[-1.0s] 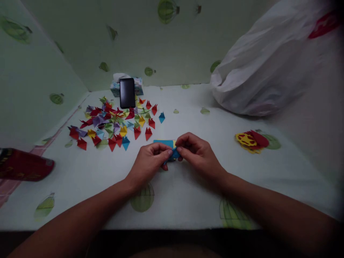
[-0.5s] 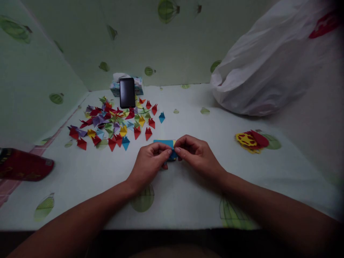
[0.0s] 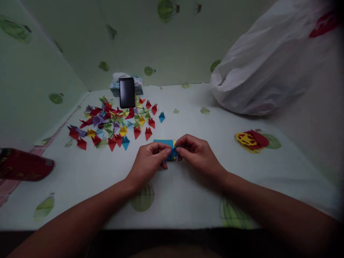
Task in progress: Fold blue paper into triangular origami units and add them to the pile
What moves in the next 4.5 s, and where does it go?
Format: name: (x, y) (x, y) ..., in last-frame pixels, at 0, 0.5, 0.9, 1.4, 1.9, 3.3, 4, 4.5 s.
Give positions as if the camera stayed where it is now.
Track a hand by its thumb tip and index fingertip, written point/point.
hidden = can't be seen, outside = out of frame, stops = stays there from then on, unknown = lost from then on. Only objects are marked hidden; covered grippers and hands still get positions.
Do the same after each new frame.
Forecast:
right hand: (175, 150)/(175, 149) (175, 149)/(175, 149) (174, 150)/(175, 153) (178, 141)/(178, 151) (174, 151)/(177, 153) stops

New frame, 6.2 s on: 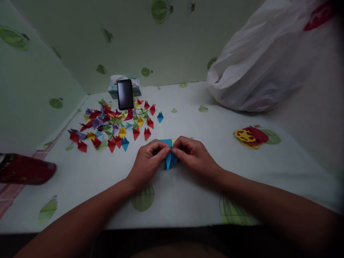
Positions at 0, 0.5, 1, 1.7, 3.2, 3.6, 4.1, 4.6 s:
left hand: (171, 148)/(171, 154) (170, 146)/(168, 150) (168, 146)/(165, 147) (167, 147)/(167, 150) stops

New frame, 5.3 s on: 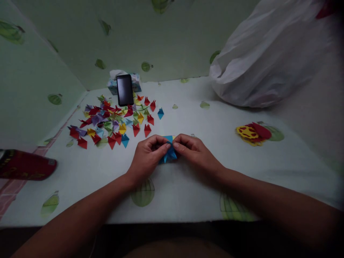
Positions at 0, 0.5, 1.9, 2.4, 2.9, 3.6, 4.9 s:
folded blue origami paper: (170, 153) (170, 153) (169, 156) (169, 160) (174, 172) (181, 162) (169, 142)
left hand: (172, 145)/(169, 145) (173, 146)/(169, 146) (171, 144)/(170, 148) (172, 145)/(172, 147) (182, 162)/(175, 157) (178, 163)/(180, 158) (165, 142)/(162, 143)
right hand: (172, 144)/(176, 151) (173, 144)/(176, 152) (167, 148)/(176, 154) (167, 148)/(177, 154) (172, 142)/(177, 148) (174, 139)/(177, 146) (166, 150)/(176, 146)

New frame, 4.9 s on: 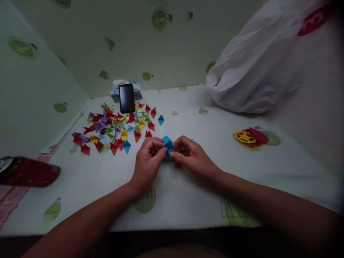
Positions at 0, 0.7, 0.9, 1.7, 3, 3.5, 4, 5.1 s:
folded blue origami paper: (169, 148) (169, 149) (169, 149) (168, 153) (170, 156) (170, 158) stops
left hand: (166, 148)/(163, 149) (168, 151)/(168, 148) (166, 150)/(166, 148) (165, 149)/(167, 149) (170, 148)/(171, 154) (171, 150)/(170, 155) stops
right hand: (167, 155)/(176, 152) (169, 156)/(174, 153) (169, 156)/(176, 155) (169, 158)/(176, 157) (171, 149)/(176, 153) (170, 150)/(176, 155) (171, 150)/(176, 153) (170, 157)/(175, 155)

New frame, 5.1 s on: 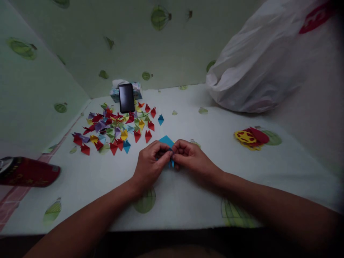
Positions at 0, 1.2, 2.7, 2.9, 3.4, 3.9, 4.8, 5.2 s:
folded blue origami paper: (173, 159) (167, 151) (171, 148) (171, 149) (169, 153) (170, 151) (171, 155) (172, 157)
left hand: (171, 152)/(171, 153) (170, 147)/(164, 141) (169, 149)/(167, 150) (169, 150)/(166, 151) (173, 149)/(168, 153) (172, 150)/(167, 146) (168, 146)/(170, 153) (171, 149)/(172, 152)
right hand: (169, 157)/(174, 156) (167, 155)/(173, 156) (172, 151)/(175, 153) (172, 150)/(177, 153) (169, 150)/(175, 149) (172, 146)/(175, 152) stops

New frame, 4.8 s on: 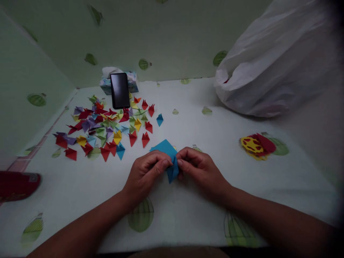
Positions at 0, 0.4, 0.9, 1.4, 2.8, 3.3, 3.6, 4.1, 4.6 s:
folded blue origami paper: (173, 170) (174, 173) (174, 172) (173, 180) (174, 167) (172, 164) (172, 165) (170, 161) (175, 161)
left hand: (170, 160)/(172, 167) (173, 162)/(173, 165) (173, 164)/(170, 168) (174, 170)/(170, 173) (180, 171)/(173, 172) (169, 164)/(170, 168) (165, 163)/(166, 172) (162, 152)/(166, 158) (176, 164)/(168, 167)
right hand: (175, 160)/(177, 166) (175, 162)/(179, 169) (175, 165)/(177, 169) (173, 164)/(179, 172) (173, 162)/(180, 168) (175, 166)/(178, 165) (184, 153)/(177, 163) (176, 161)/(180, 171) (181, 150)/(182, 159)

